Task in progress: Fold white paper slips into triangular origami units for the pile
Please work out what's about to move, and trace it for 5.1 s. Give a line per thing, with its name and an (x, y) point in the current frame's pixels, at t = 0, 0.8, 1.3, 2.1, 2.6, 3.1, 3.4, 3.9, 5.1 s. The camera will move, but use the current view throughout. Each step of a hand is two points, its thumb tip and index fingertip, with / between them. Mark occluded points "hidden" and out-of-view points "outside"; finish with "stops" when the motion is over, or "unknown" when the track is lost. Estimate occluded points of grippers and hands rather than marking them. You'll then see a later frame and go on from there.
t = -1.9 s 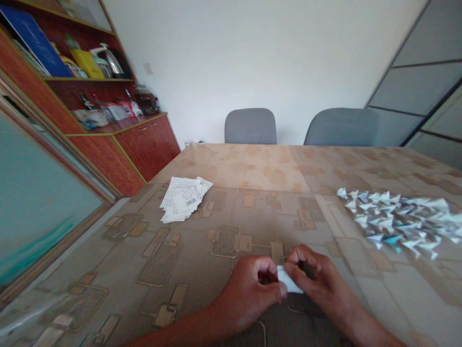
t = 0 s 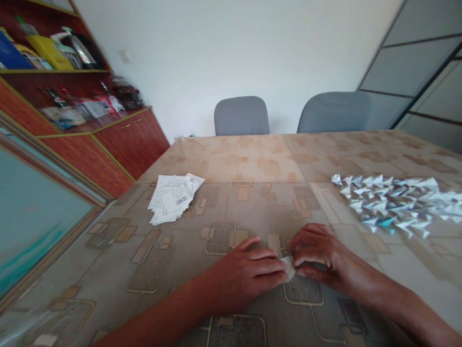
small folded white paper slip: (287, 268) (287, 268) (287, 269) (286, 266) (284, 265) (282, 258) (281, 261) (284, 262) (288, 269)
left hand: (276, 285)/(290, 280) (279, 288)/(292, 281) (279, 289)/(293, 286) (274, 288)/(291, 286) (273, 278)/(286, 259) (277, 261)/(275, 271) (276, 261)/(273, 273) (268, 257)/(276, 259) (284, 278)/(282, 261)
right hand: (294, 269)/(300, 274) (297, 262)/(295, 267) (293, 262)/(295, 267) (296, 262)/(292, 256) (295, 259)/(294, 262) (285, 257)/(290, 261) (285, 258)/(291, 264) (288, 261)/(297, 271) (304, 267)/(295, 272)

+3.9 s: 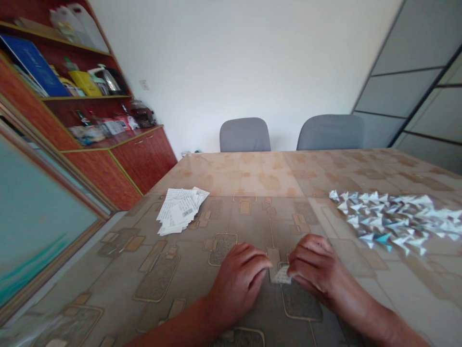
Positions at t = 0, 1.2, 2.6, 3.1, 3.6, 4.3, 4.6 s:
left hand: (268, 269)/(276, 272) (282, 289)/(281, 273) (276, 282)/(281, 274) (279, 282)/(283, 268) (277, 277)/(273, 272) (284, 288)/(277, 261) (277, 279)/(269, 252)
right hand: (286, 273)/(296, 285) (301, 279)/(293, 283) (290, 279)/(282, 277) (290, 274)/(285, 271) (285, 273)/(290, 282) (295, 282)/(294, 293) (291, 275)/(288, 282)

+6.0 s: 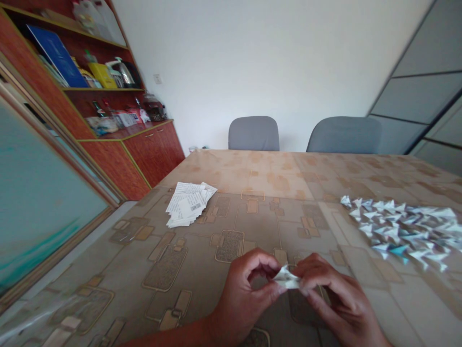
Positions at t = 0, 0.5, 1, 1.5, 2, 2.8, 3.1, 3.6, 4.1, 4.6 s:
small folded white paper slip: (287, 279) (292, 287) (290, 292) (289, 276) (290, 285) (289, 282) (288, 281) (283, 274) (283, 280) (288, 277)
left hand: (286, 285)/(282, 280) (292, 288)/(286, 296) (287, 287)/(286, 293) (281, 277)/(278, 282) (284, 282)/(283, 289) (294, 298)/(290, 290) (286, 290)/(284, 288) (279, 280)/(280, 282) (285, 283)/(279, 296) (286, 285)/(280, 287)
right hand: (304, 286)/(303, 297) (299, 288)/(297, 292) (296, 293)/(292, 295) (301, 278)/(299, 285) (296, 284)/(296, 293) (294, 281)/(297, 291) (293, 283)/(293, 291) (291, 276)/(290, 277) (288, 275)/(289, 288) (291, 267)/(296, 281)

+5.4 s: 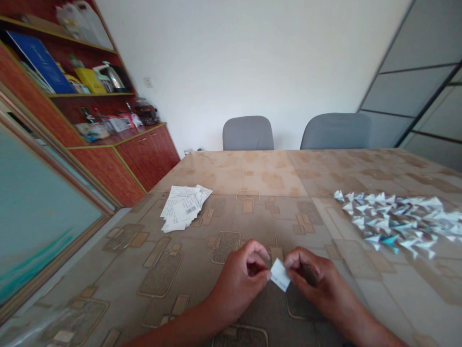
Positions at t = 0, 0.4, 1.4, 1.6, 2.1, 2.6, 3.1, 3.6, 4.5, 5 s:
left hand: (267, 276)/(270, 266) (279, 287)/(276, 285) (273, 283)/(276, 287) (276, 281)/(276, 284) (275, 279)/(273, 280) (284, 286)/(279, 285) (282, 299)/(285, 285) (281, 301)/(287, 285) (270, 283)/(272, 277) (271, 286)/(273, 280)
right hand: (287, 270)/(288, 277) (286, 273)/(283, 280) (290, 277)/(290, 287) (289, 277)/(289, 287) (291, 277)/(290, 281) (292, 275)/(290, 276) (294, 271)/(293, 275) (294, 271)/(290, 276) (285, 271)/(283, 275) (284, 275)/(280, 277)

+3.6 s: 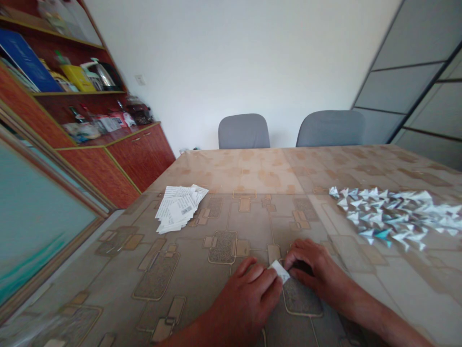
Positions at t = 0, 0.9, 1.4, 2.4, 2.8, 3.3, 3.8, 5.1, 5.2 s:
left hand: (278, 297)/(284, 282) (267, 281)/(269, 275) (268, 283)/(270, 277) (270, 289)/(273, 283) (269, 287)/(272, 282) (269, 287)/(270, 284) (272, 292)/(273, 286) (271, 286)/(277, 282) (271, 286)/(277, 281)
right hand: (291, 268)/(287, 273) (282, 268)/(280, 272) (281, 272)/(277, 274) (280, 281)/(281, 286) (282, 275)/(282, 278) (278, 280)/(280, 286) (283, 277)/(285, 289) (283, 273)/(286, 279) (285, 271)/(285, 277)

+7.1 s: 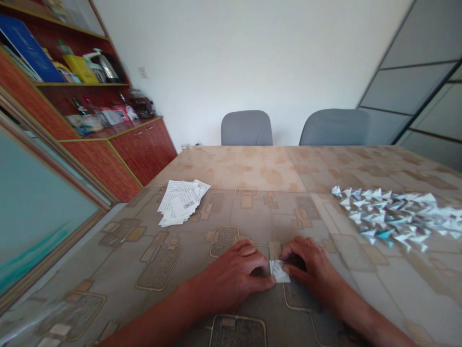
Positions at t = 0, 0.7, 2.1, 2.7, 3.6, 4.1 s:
small folded white paper slip: (279, 271) (275, 259) (271, 253) (280, 264) (284, 268) (283, 267)
left hand: (270, 288)/(274, 286) (267, 268)/(269, 255) (261, 257)/(261, 268) (271, 269)/(272, 270) (283, 279)/(281, 279) (281, 278)/(280, 281)
right hand: (288, 266)/(284, 264) (283, 256)/(284, 263) (291, 247)/(292, 256) (285, 266)/(294, 277) (293, 271)/(292, 279) (289, 267)/(292, 273)

